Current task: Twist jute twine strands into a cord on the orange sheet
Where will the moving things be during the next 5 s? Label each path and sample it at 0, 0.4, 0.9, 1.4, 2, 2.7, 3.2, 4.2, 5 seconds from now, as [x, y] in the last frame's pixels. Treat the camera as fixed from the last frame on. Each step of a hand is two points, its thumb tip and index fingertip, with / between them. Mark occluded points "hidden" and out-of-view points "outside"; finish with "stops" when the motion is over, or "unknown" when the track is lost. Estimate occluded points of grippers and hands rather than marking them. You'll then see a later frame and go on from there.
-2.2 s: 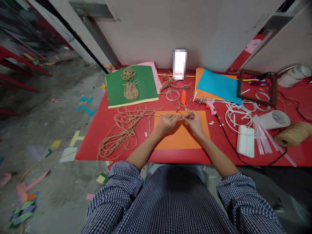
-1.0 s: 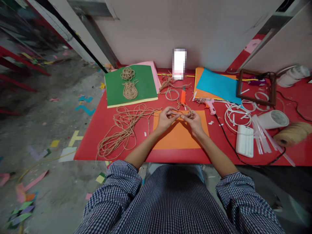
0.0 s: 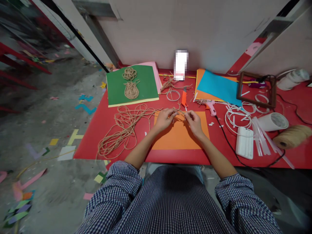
braided jute twine strands: [180, 114] [180, 114] [178, 116] [179, 116] [178, 116] [172, 117] [179, 117] [177, 114] [176, 115]
left hand: [177, 113]/[179, 114] [182, 118]/[180, 122] [180, 113]/[178, 122] [180, 114]/[176, 120] [180, 116]/[175, 123] [174, 108]/[171, 115] [179, 117]/[179, 121] [178, 117]/[179, 116] [180, 122]/[182, 120]
right hand: [185, 113]/[186, 118] [181, 117]/[183, 121] [179, 118]/[180, 123] [181, 118]/[181, 122] [184, 117]/[185, 120] [173, 130]/[172, 130] [181, 117]/[183, 115] [180, 121]/[180, 122] [178, 120]/[177, 122]

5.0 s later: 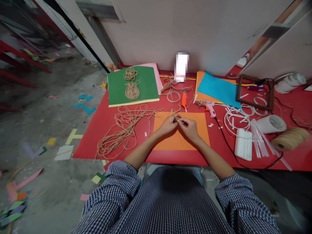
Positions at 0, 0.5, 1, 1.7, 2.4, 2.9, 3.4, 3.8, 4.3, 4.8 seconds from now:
left hand: [180, 123]/[182, 121] [175, 115]/[177, 116] [176, 114]/[176, 116] [180, 119]/[178, 124] [182, 119]/[178, 126] [181, 116]/[176, 123] [181, 118]/[176, 123] [181, 117]/[177, 123] [179, 114]/[178, 120] [178, 114]/[176, 120]
right hand: [178, 121]/[177, 123] [189, 112]/[189, 118] unknown

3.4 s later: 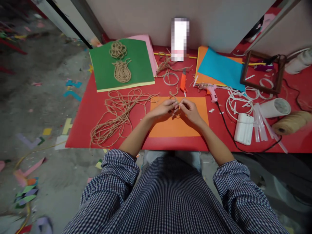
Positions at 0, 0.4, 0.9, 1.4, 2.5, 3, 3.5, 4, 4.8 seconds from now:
left hand: [180, 102]/[175, 109] [180, 102]/[175, 108] [177, 98]/[176, 105] [176, 99]/[175, 105] [176, 108]/[176, 107] unknown
right hand: [179, 103]/[179, 108] [178, 103]/[179, 108] [172, 114]/[174, 116] [177, 109]/[177, 104] [179, 107]/[179, 111] [179, 106]/[179, 107] [177, 104]/[176, 107] [189, 96]/[188, 103] [178, 104]/[178, 110]

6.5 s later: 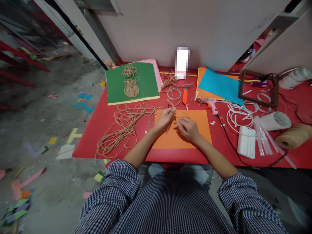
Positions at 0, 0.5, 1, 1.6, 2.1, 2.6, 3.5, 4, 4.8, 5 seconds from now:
braided jute twine strands: [174, 114] [180, 114] [180, 115] [179, 113] [178, 114] [181, 113] [179, 114] [178, 116] [182, 117] [182, 117]
left hand: [176, 108]/[175, 115] [180, 116]/[180, 120] [179, 118]/[179, 119] [178, 116]/[180, 115] [184, 120]/[183, 119] unknown
right hand: [178, 124]/[175, 124] [182, 117]/[181, 114] [180, 119]/[179, 121] [181, 119]/[181, 121] [180, 118]/[178, 120] [187, 112]/[186, 116] [179, 119]/[181, 124] [179, 120]/[180, 123] [183, 116]/[183, 120] [182, 117]/[182, 121]

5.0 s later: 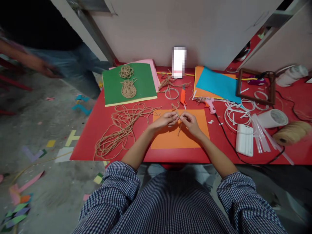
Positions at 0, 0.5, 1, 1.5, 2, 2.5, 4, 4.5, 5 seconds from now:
left hand: [179, 116]/[175, 121] [180, 115]/[176, 120] [178, 113]/[175, 118] [176, 110]/[174, 116] [179, 117]/[180, 121] [178, 116]/[177, 120] [176, 116]/[177, 117] [178, 114]/[178, 116] [177, 115]/[178, 113]
right hand: [180, 117]/[180, 121] [180, 117]/[180, 118] [176, 121]/[176, 123] [177, 121]/[176, 115] [180, 117]/[180, 117] [179, 118]/[179, 121] [181, 114]/[182, 117] [178, 117]/[179, 120] [177, 118]/[178, 121]

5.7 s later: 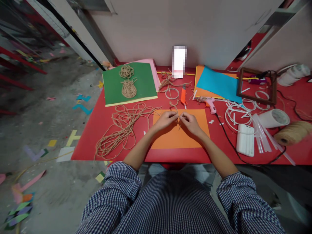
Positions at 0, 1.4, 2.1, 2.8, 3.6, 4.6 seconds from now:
left hand: [179, 116]/[175, 121] [177, 112]/[175, 118] [178, 113]/[176, 119] [177, 117]/[178, 119] [175, 118]/[176, 119] [183, 118]/[182, 118]
right hand: [180, 117]/[180, 121] [173, 127]/[175, 129] [180, 117]/[181, 112] [181, 116]/[179, 112] [178, 120]/[178, 122] [178, 118]/[178, 120]

